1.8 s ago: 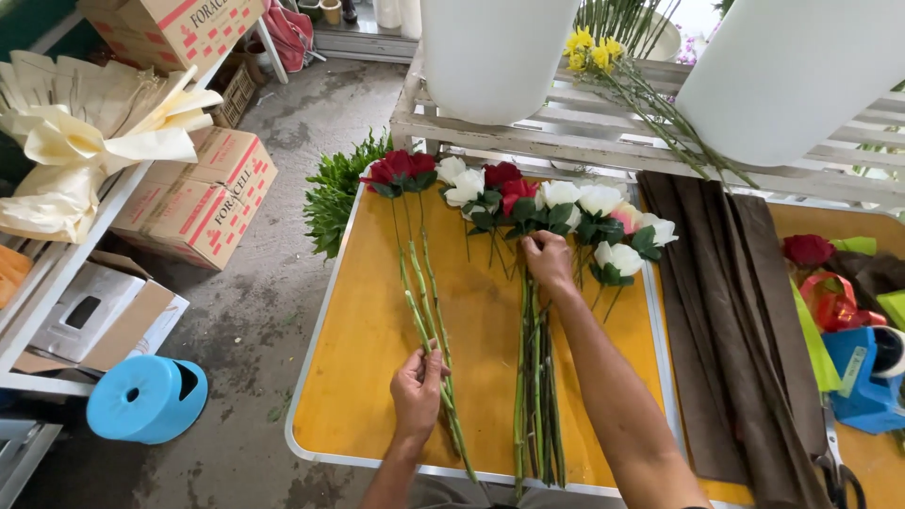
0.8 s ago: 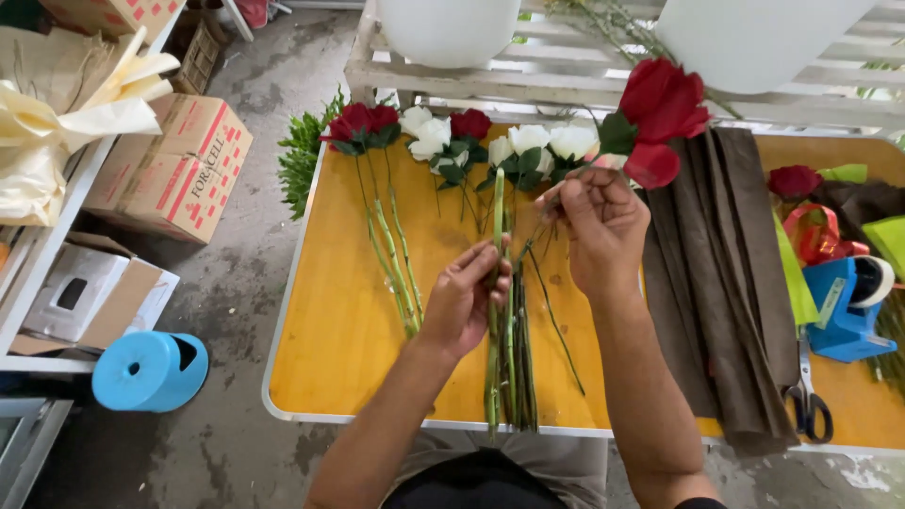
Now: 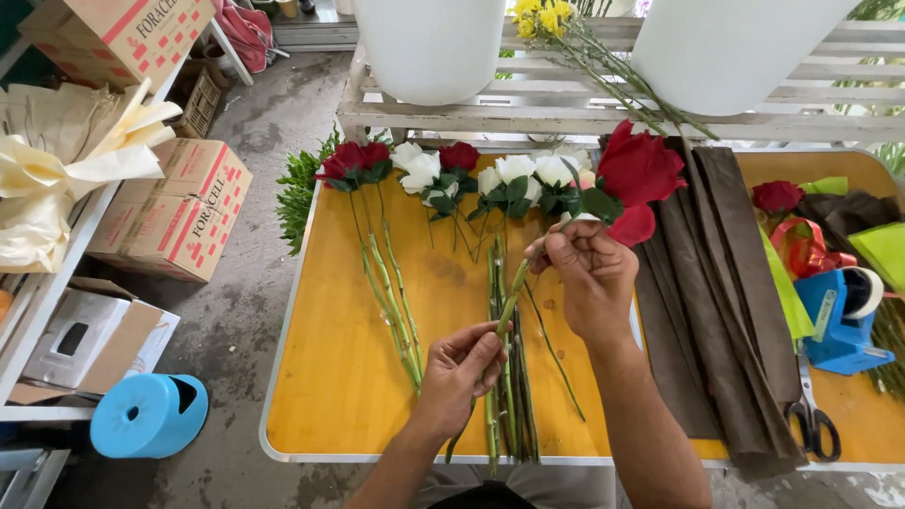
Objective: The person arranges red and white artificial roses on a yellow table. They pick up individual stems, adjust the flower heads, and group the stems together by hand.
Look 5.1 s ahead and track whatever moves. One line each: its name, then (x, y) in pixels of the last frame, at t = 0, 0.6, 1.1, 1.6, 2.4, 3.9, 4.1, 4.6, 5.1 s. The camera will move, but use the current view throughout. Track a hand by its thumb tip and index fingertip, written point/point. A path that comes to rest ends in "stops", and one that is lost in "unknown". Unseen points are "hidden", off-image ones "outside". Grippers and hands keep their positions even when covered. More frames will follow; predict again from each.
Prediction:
red artificial rose with a loose petal: (632, 180) (603, 182) (573, 188) (587, 199) (562, 230) (412, 185) (343, 176) (331, 188) (335, 189)
short green stem: (493, 346) (493, 346) (494, 358) (491, 349) (490, 364) (418, 347) (360, 322) (373, 312) (382, 308)
thin dark stem: (556, 353) (556, 353) (556, 353) (556, 353) (556, 353) (502, 318) (519, 324) (528, 322) (532, 326)
left hand: (496, 339)/(511, 328) (495, 344)/(508, 333) (498, 355)/(509, 339) (492, 352)/(497, 334) (492, 365)/(496, 355) (416, 311)/(423, 311) (358, 285)/(360, 279) (356, 274)/(361, 269) (368, 268)/(355, 261)
right hand: (553, 239)/(558, 244) (543, 246)/(541, 254) (533, 265)/(530, 270) (542, 249)/(546, 260) (524, 280)/(531, 292) (515, 283)/(509, 283) (540, 319)/(535, 318) (549, 339)/(550, 330) (538, 341)/(538, 333)

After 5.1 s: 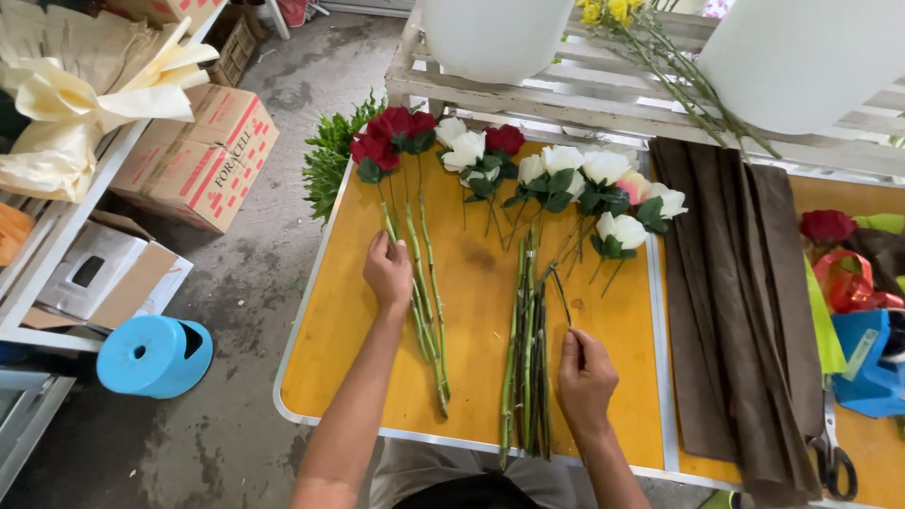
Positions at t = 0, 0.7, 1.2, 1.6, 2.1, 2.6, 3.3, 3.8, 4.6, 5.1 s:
red artificial rose with leaves: (503, 143) (506, 147) (528, 111) (704, 192) (698, 267) (718, 280) (790, 255) (861, 193) (866, 193) (829, 292)
long green stem: hidden (509, 341) (509, 341) (509, 341) (511, 352) (519, 340) (518, 351) (530, 374) (541, 369) (548, 376)
thin dark stem: (570, 322) (579, 342) (585, 355) stops
left hand: (397, 241)/(384, 232) (381, 243)/(372, 233) (383, 238)/(377, 230) (372, 236)/(368, 228) (529, 273)/(518, 275) (532, 261)/(529, 260) (543, 274)/(557, 266) (558, 323)/(573, 318) (566, 328)/(584, 314) (577, 366)/(588, 350)
right hand: (566, 339)/(566, 330) (500, 190)/(504, 184) (521, 169)/(530, 160) (642, 241)/(647, 233) (641, 312)/(640, 307) (644, 318)/(645, 311) (653, 278)/(654, 275) (668, 255)/(657, 261) (668, 263)/(658, 271) (640, 338)/(635, 336)

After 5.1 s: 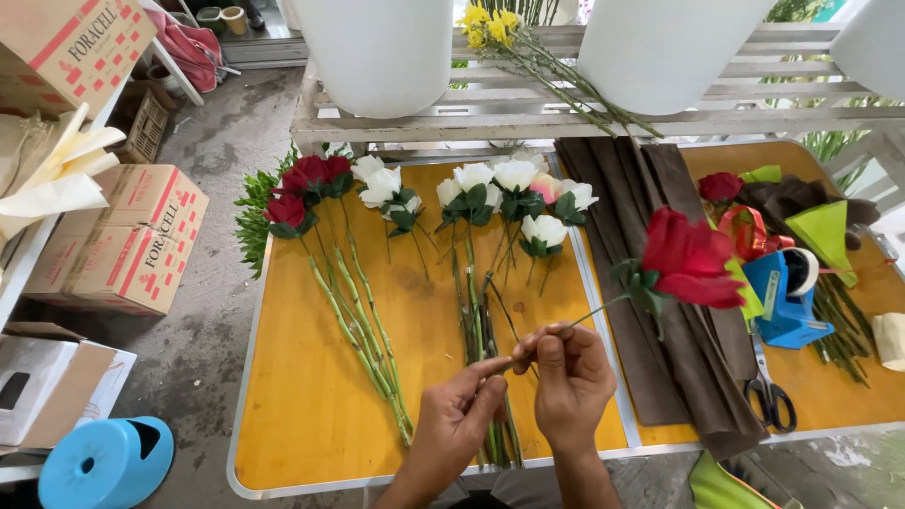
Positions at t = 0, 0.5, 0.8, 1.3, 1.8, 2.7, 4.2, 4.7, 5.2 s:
red artificial rose with leaves: (679, 264) (610, 231) (604, 226) (613, 240) (586, 227) (608, 195) (552, 182) (529, 182) (537, 175)
long green stem: (474, 396) (482, 397) (482, 405) (478, 416) (467, 411) (453, 403) (439, 427) (439, 423) (443, 429)
left hand: (500, 378)/(513, 359) (500, 386)/(515, 388) (505, 391)/(517, 405) (498, 400)/(510, 413) (489, 397)/(498, 415) (477, 384)/(486, 390) (472, 368)/(489, 364) (472, 360)/(488, 355) (478, 358)/(492, 376)
right hand: (549, 338)/(546, 337) (526, 345)/(521, 347) (527, 344)/(528, 353) (524, 355)/(520, 362) (512, 354)/(511, 359) (500, 339)/(494, 345) (490, 305)/(489, 314) (493, 292)/(492, 297) (497, 286)/(496, 308)

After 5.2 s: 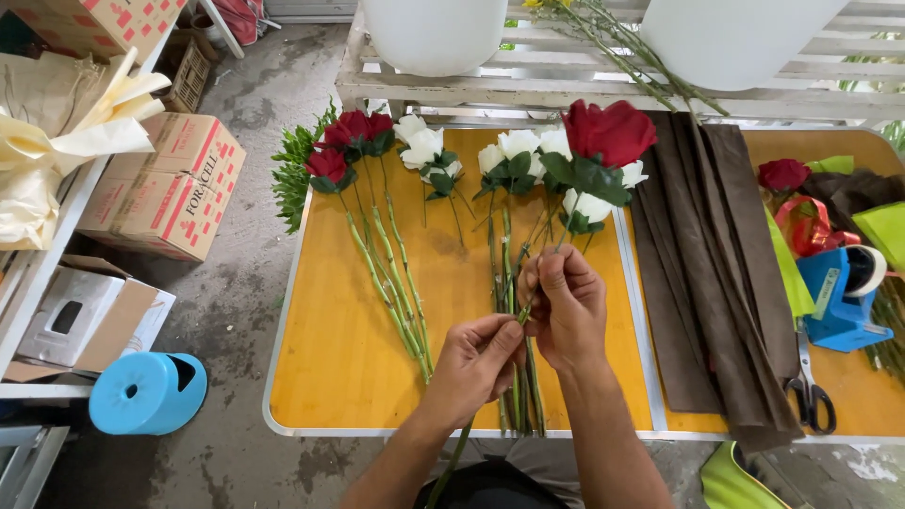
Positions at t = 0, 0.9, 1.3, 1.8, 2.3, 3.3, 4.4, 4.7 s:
red artificial rose with leaves: (605, 143) (596, 159) (602, 151) (590, 150) (435, 40) (447, 49) (444, 71) (460, 63)
long green stem: (481, 393) (475, 391) (472, 389) (477, 388) (488, 337) (488, 325) (494, 343) (492, 349)
left hand: (521, 327)/(534, 347) (519, 321)/(518, 350) (517, 306)/(526, 320) (519, 309)/(530, 309) (479, 251)/(491, 219) (467, 200)/(477, 203) (477, 246)/(494, 244) (487, 251)/(503, 250)
right hand: (548, 257)/(544, 279) (540, 277)/(535, 290) (547, 248)/(544, 260) (548, 253)/(537, 258) (482, 356)/(486, 325) (489, 371)/(498, 334) (489, 370)/(497, 336) (485, 378)/(495, 343)

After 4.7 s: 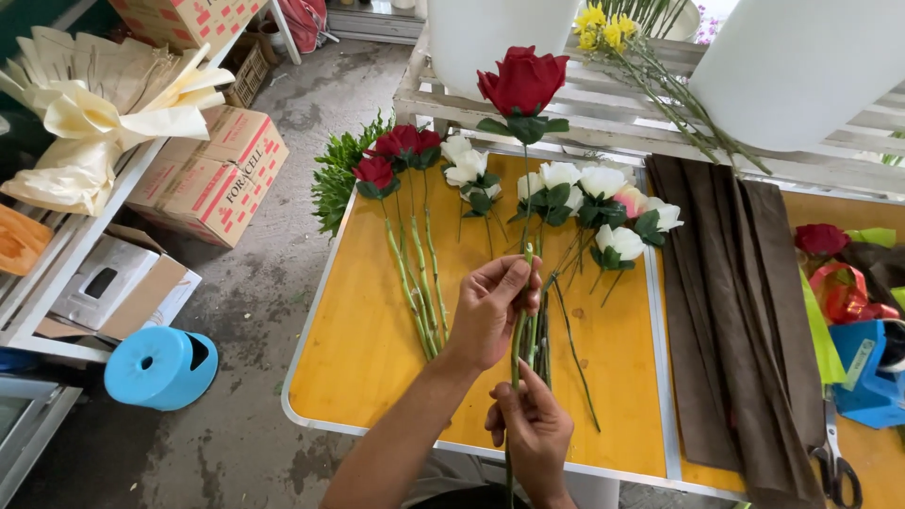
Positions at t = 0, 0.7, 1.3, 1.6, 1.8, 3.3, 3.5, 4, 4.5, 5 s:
red artificial rose with leaves: (523, 91) (688, 178) (626, 223) (635, 236) (640, 242) (712, 243) (827, 274) (786, 285) (788, 262) (801, 271)
long green stem: (516, 365) (541, 371) (525, 378) (531, 383) (537, 387) (546, 362) (539, 349) (471, 354) (468, 357) (481, 363)
left hand: (525, 268)/(540, 269) (577, 328)/(589, 323) (539, 362)/(545, 356) (545, 369)/(551, 362) (550, 373)/(558, 366) (584, 354)/(583, 344) (624, 338)/(621, 332) (584, 327)/(592, 284) (574, 319)/(589, 297) (569, 340)/(576, 312)
right hand: (503, 393)/(516, 361) outside outside outside outside (875, 395)/(862, 399) (735, 374)/(722, 375) (609, 329)/(599, 331) (590, 336)/(595, 301) (581, 329)/(580, 314)

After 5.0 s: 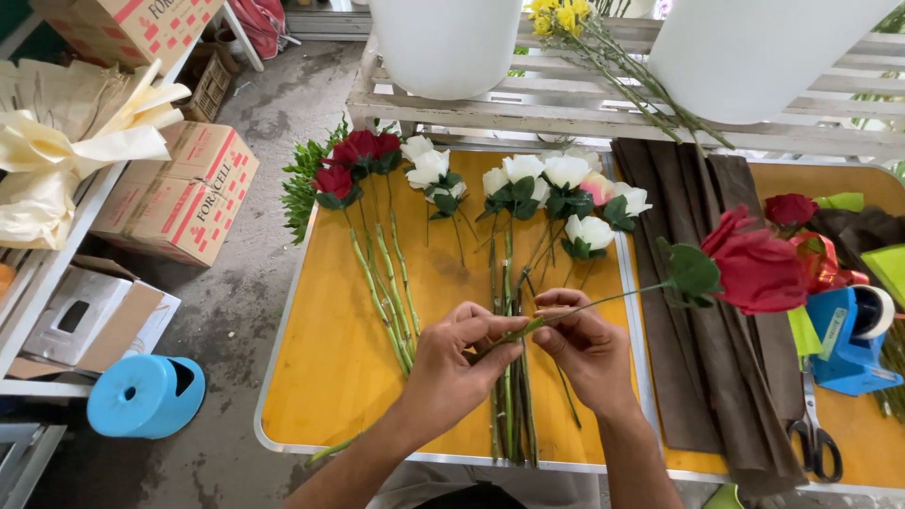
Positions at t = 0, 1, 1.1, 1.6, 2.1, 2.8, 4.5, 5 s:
red artificial rose with leaves: (744, 266) (618, 186) (650, 205) (566, 128) (382, 131) (387, 148) stops
long green stem: (438, 382) (458, 379) (466, 392) (451, 412) (427, 343) (434, 304) stops
small red artificial rose: (789, 209) (789, 209) (789, 209) (789, 209) (789, 209) (789, 209) (782, 196) (868, 163)
left hand: (523, 352)/(529, 322) (508, 357)/(507, 363) (514, 365)/(499, 356) (488, 350)/(491, 343) (427, 287)/(426, 292) (424, 307)/(411, 295) unknown
right hand: (539, 336)/(537, 321) (524, 339)/(519, 336) (525, 335)/(520, 335) (508, 282)/(515, 299) (443, 360)/(445, 340) (527, 356)/(524, 340) (784, 224)/(780, 217) (843, 191)/(843, 186)

